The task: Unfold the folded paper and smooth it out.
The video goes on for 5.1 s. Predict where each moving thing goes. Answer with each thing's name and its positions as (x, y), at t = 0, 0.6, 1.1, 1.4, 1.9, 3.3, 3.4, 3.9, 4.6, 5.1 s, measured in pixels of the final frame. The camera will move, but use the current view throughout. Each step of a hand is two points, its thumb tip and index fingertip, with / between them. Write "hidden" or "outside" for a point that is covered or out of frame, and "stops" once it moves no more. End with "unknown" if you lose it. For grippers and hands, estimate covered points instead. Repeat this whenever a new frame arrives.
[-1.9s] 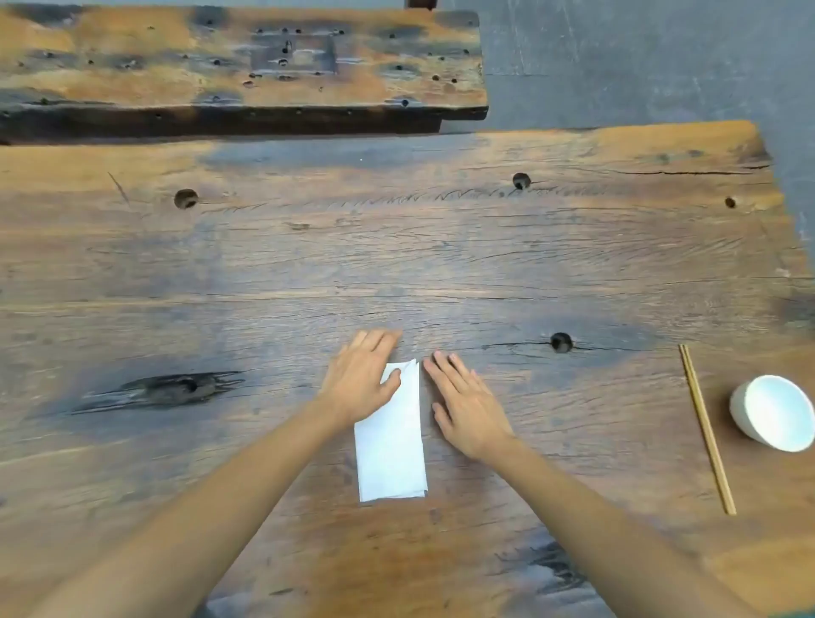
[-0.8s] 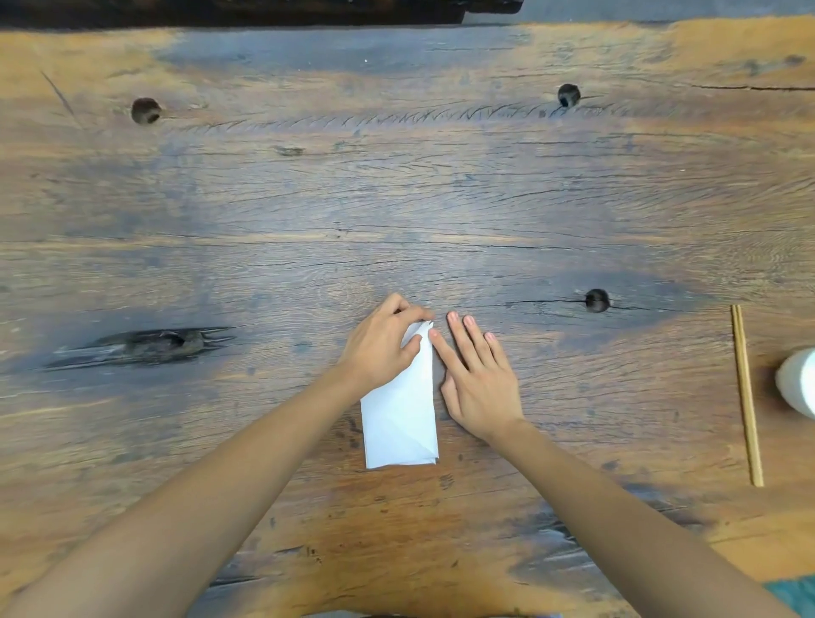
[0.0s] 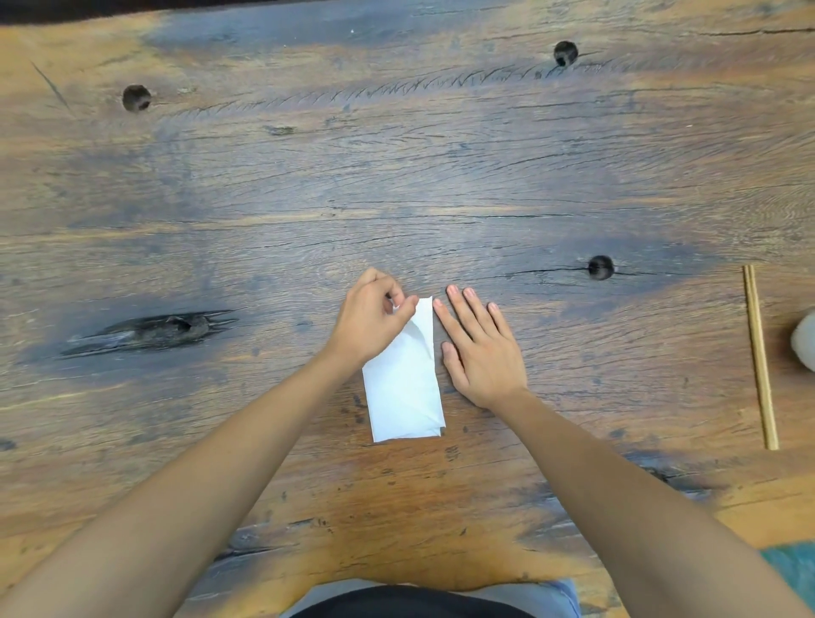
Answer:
white paper napkin: (404, 373) (402, 370) (366, 375) (361, 373) (368, 367) (381, 342) (381, 341) (382, 341) (376, 343) (378, 346)
left hand: (414, 302)/(398, 311) (379, 318)/(378, 302) (302, 327)/(311, 313) (289, 324)/(289, 302) (391, 402)/(373, 322) (360, 392)/(339, 291) (357, 395)/(333, 287) (348, 410)/(329, 287) (326, 319)/(294, 275) (331, 309)/(307, 291)
right hand: (450, 342)/(444, 299) (448, 342)/(444, 298) (445, 342)/(441, 297) (446, 342)/(442, 298) (446, 340)/(442, 297) (409, 376)/(418, 286) (416, 381)/(419, 288) (423, 396)/(415, 292) (455, 412)/(464, 354) (458, 433)/(462, 380)

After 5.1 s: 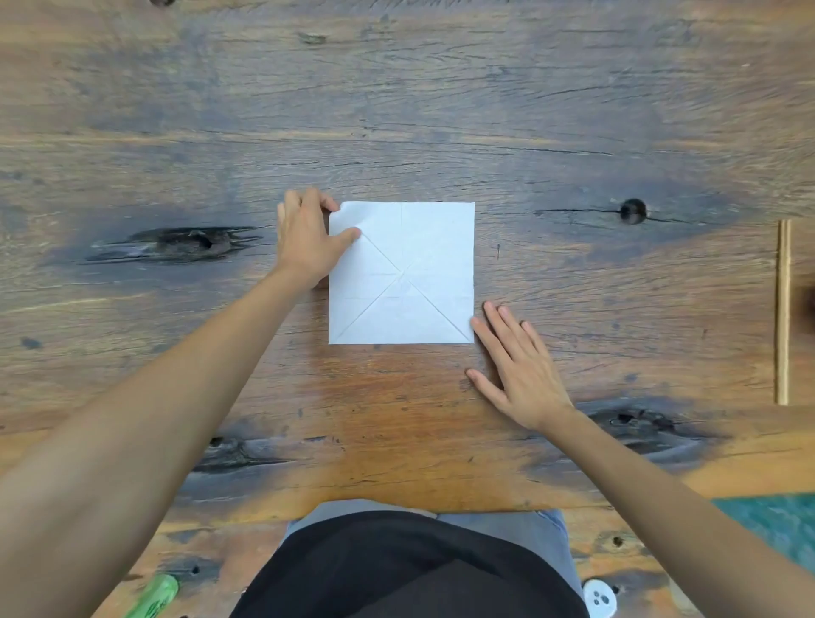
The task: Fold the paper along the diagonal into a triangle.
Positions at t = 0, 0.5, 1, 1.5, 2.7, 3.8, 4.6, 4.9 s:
white paper napkin: (401, 273) (403, 275) (439, 278) (436, 290) (430, 296) (430, 283) (426, 297) (431, 277)
left hand: (356, 233)/(332, 214) (359, 231)/(357, 215) (437, 320)/(451, 306) (461, 347)/(467, 329) (415, 342)/(416, 297) (380, 362)/(378, 310) stops
right hand: (473, 367)/(481, 316) (474, 365)/(483, 315) (473, 364)/(484, 314) (474, 360)/(484, 314) (477, 360)/(474, 319) (401, 346)/(390, 295) (450, 261)/(449, 213) (380, 324)/(369, 279)

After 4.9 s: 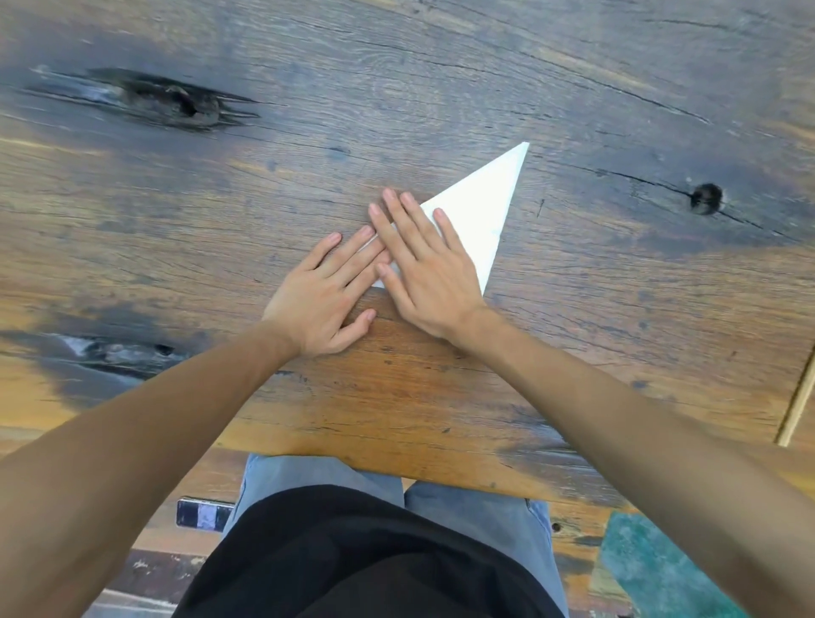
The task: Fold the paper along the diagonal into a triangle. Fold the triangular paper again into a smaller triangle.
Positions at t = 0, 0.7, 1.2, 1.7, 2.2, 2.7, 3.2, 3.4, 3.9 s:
white paper napkin: (456, 219) (447, 243) (445, 243) (438, 247) (447, 239) (406, 240) (418, 235) stops
left hand: (371, 304)/(381, 244) (371, 308)/(385, 245) (371, 306)/(376, 239) (322, 321)/(339, 273) (338, 310)/(353, 272) (341, 287)/(336, 248) (340, 287)/(338, 250) (341, 286)/(339, 252) (340, 285)/(347, 265)
right hand: (383, 260)/(382, 204) (518, 183)/(523, 131) (507, 199)/(524, 132) (512, 196)/(516, 181) (513, 202)/(528, 143) (412, 269)/(408, 259) (385, 273)/(375, 260) (376, 278)/(374, 265) (377, 281)/(375, 268)

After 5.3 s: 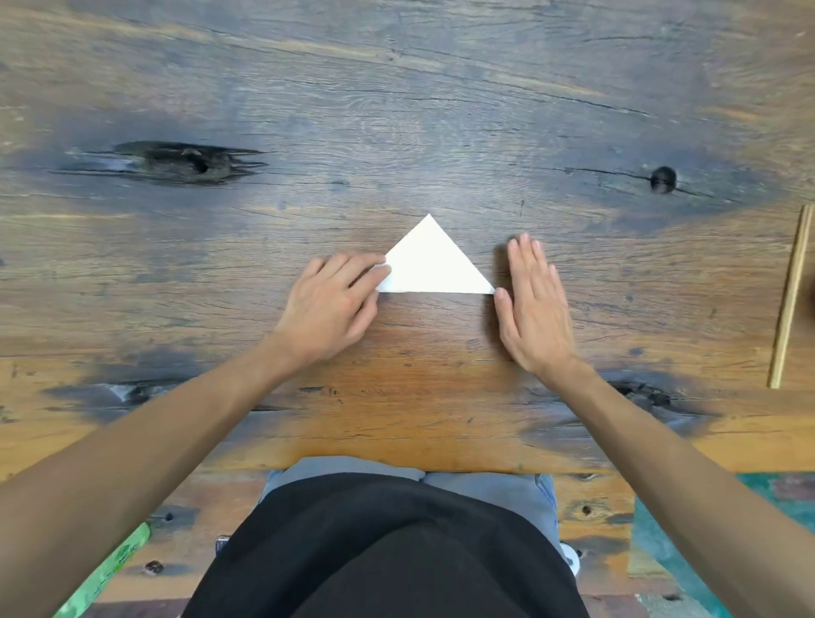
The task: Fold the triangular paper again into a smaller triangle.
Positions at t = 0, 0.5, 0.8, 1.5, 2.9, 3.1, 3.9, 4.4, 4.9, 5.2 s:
white paper napkin: (429, 264) (433, 266) (439, 267) (426, 261) (425, 262) (425, 264) (423, 267) (422, 267) (440, 298) (473, 303)
left hand: (371, 291)/(381, 270) (422, 260)/(432, 212) (424, 261)/(431, 209) (427, 265)/(430, 210) (404, 270)/(394, 229) (402, 272)/(393, 229) (401, 274)/(395, 232) (414, 264)/(408, 263) (413, 290)/(406, 298) (447, 299)/(439, 309)
right hand: (506, 286)/(517, 241) (439, 285)/(453, 239) (483, 314)/(497, 270) (430, 281)/(443, 237) (440, 240)/(465, 200) (436, 236)/(465, 202) (426, 244)/(437, 236) (425, 258)/(431, 254) (464, 284)/(467, 283) (498, 318)/(495, 320)

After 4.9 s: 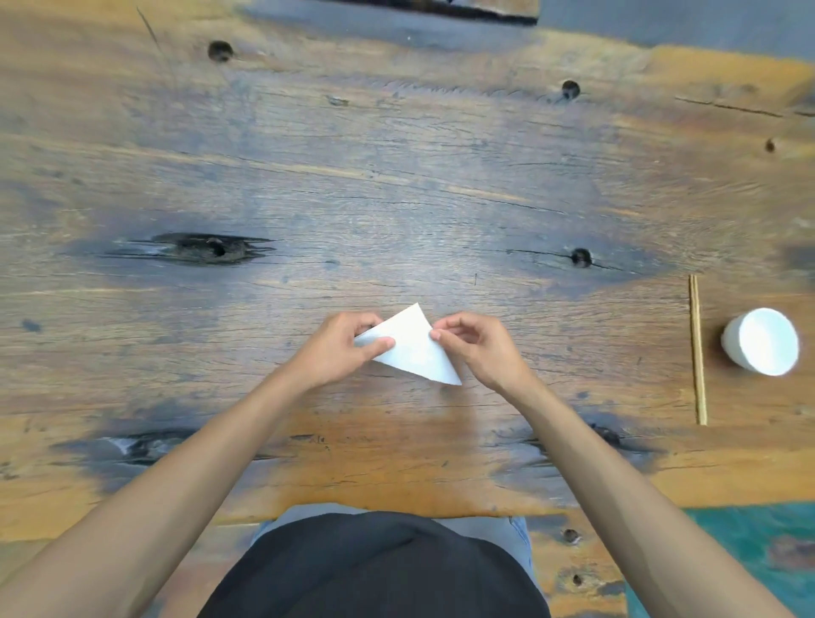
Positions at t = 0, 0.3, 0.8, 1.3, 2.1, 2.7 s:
white paper napkin: (413, 347) (438, 349) (550, 340) (643, 340) (660, 354) (663, 344)
left hand: (391, 341)/(385, 348) (417, 346)/(412, 354) (511, 348)/(517, 350) (612, 315)/(609, 315) (649, 311)/(644, 307) (656, 344)/(663, 313)
right hand: (431, 336)/(433, 334) (459, 361)/(457, 362) (580, 355)/(573, 354) (657, 365)/(649, 369) (662, 377)/(656, 401) (663, 357)/(680, 340)

